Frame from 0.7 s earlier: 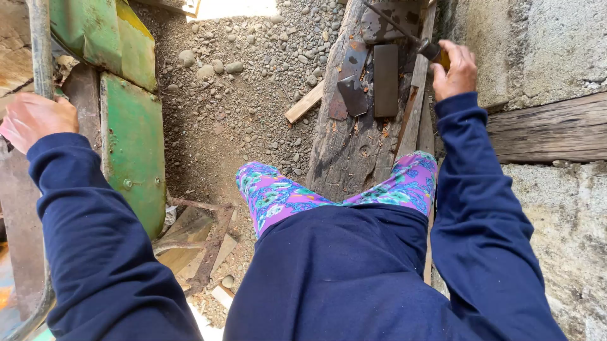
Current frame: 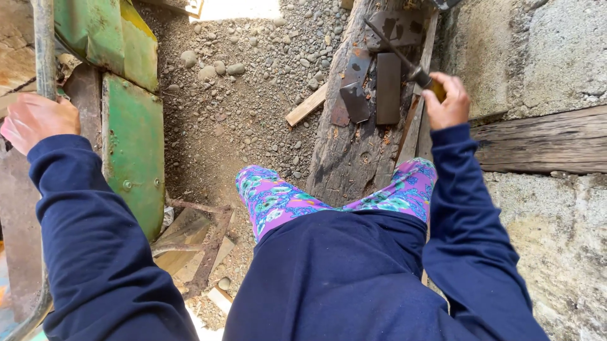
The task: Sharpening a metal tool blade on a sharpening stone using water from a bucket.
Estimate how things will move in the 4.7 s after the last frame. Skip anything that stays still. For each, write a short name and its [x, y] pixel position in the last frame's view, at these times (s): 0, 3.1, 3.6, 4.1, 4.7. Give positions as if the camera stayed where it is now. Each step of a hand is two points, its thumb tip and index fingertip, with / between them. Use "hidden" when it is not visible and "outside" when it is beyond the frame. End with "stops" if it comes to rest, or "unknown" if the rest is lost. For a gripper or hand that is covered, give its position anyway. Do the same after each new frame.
yellow-handled screwdriver: [410, 66] hidden hidden outside outside
left hand: [58, 103]/[46, 114] [63, 110]/[55, 123] stops
right hand: [425, 93]/[432, 77] outside unknown

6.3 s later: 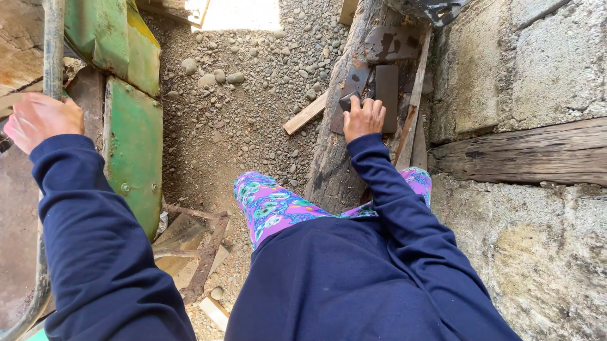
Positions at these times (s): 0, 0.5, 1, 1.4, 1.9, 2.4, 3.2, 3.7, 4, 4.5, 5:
small dark whetstone piece: [350, 103] [349, 104] [351, 106] [363, 144] hidden hidden [361, 155] stops
flat rusty metal blade: [353, 90] [353, 90] [353, 90] [353, 90] [353, 90] [352, 98] [359, 106] [355, 120] [356, 124] [358, 122] [396, 64]
right hand: [345, 113]/[354, 99] [344, 114]/[353, 94] [349, 117]/[367, 84] [359, 152]/[373, 124] [327, 129]/[349, 108] [336, 129]/[349, 98] [370, 129]/[371, 109] [376, 145]/[369, 123] [379, 136]/[368, 124] [377, 123]/[355, 126] [404, 84]/[400, 62]

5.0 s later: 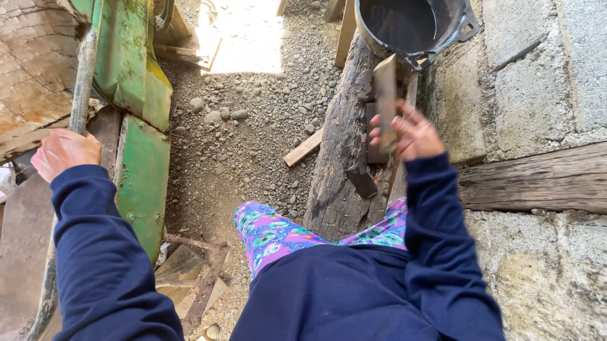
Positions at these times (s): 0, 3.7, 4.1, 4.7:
flat rusty metal blade: [386, 102] [377, 137] [381, 167] [379, 168]
left hand: [84, 137]/[73, 146] [74, 140]/[69, 128] [71, 128]/[67, 121] [75, 140]/[73, 127]
right hand: [396, 118]/[392, 99] [370, 165]/[378, 146] [374, 191]/[381, 171] [372, 193]/[378, 172]

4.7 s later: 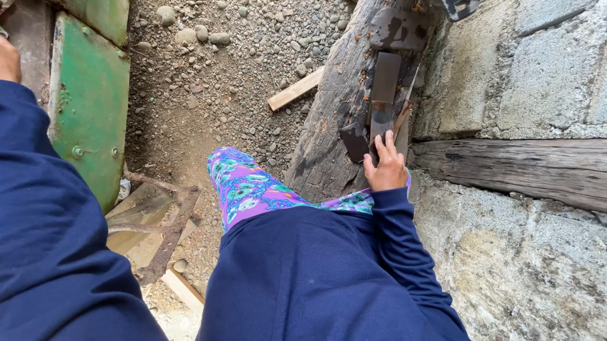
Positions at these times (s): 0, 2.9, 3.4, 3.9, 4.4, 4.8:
flat rusty metal blade: [381, 131] [381, 131] [381, 124] [383, 98] [381, 111] [383, 109]
left hand: [5, 37]/outside outside [16, 41]/[2, 15] [22, 61]/[11, 30] unknown
right hand: [367, 156]/[378, 135] [367, 157]/[378, 137] [368, 148]/[379, 127] [370, 123]/[382, 103] [368, 137]/[379, 116] [369, 135]/[380, 114]

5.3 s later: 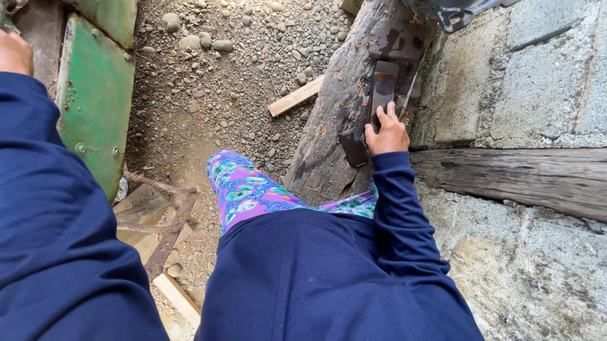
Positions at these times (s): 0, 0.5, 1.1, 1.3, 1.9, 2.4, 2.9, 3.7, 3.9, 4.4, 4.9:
flat rusty metal blade: [382, 103] [381, 126] [381, 137] [382, 114] [381, 133] [383, 131] [385, 101] [384, 110] [384, 127] [382, 126] [384, 109]
left hand: [24, 47]/[14, 25] [9, 22]/[2, 8] [9, 25]/[2, 18] [16, 30]/[6, 16] [13, 19]/[5, 10] [15, 34]/[9, 21] [21, 40]/[14, 26] [28, 49]/[19, 27] [18, 33]/[7, 15] [24, 45]/[14, 26] [27, 46]/[17, 25]
right hand: [368, 127]/[379, 107] [367, 152]/[378, 132] [367, 161]/[378, 141] [369, 139]/[380, 119] [367, 155]/[378, 135] [369, 155]/[380, 135] [370, 128]/[382, 108] [370, 135]/[382, 116] [370, 152]/[381, 131] [368, 149]/[380, 129] [368, 134]/[381, 114]

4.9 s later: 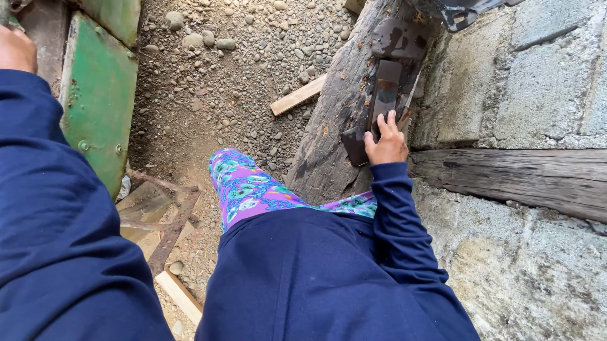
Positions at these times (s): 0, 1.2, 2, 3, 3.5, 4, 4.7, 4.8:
flat rusty metal blade: [384, 111] [383, 115] [386, 105] [378, 135] [382, 114] [384, 106] stops
left hand: [28, 45]/[17, 25] [24, 35]/[14, 18] [21, 49]/[15, 33] [23, 42]/[12, 23] [19, 46]/[7, 14] [21, 42]/[11, 18] [24, 53]/[11, 26] [27, 54]/[15, 25]
right hand: [368, 136]/[381, 116] [370, 140]/[382, 120] [371, 133]/[383, 113] [365, 159]/[376, 139] [368, 139]/[380, 120] [368, 132]/[380, 112] [369, 128]/[381, 108] [369, 127]/[381, 107]

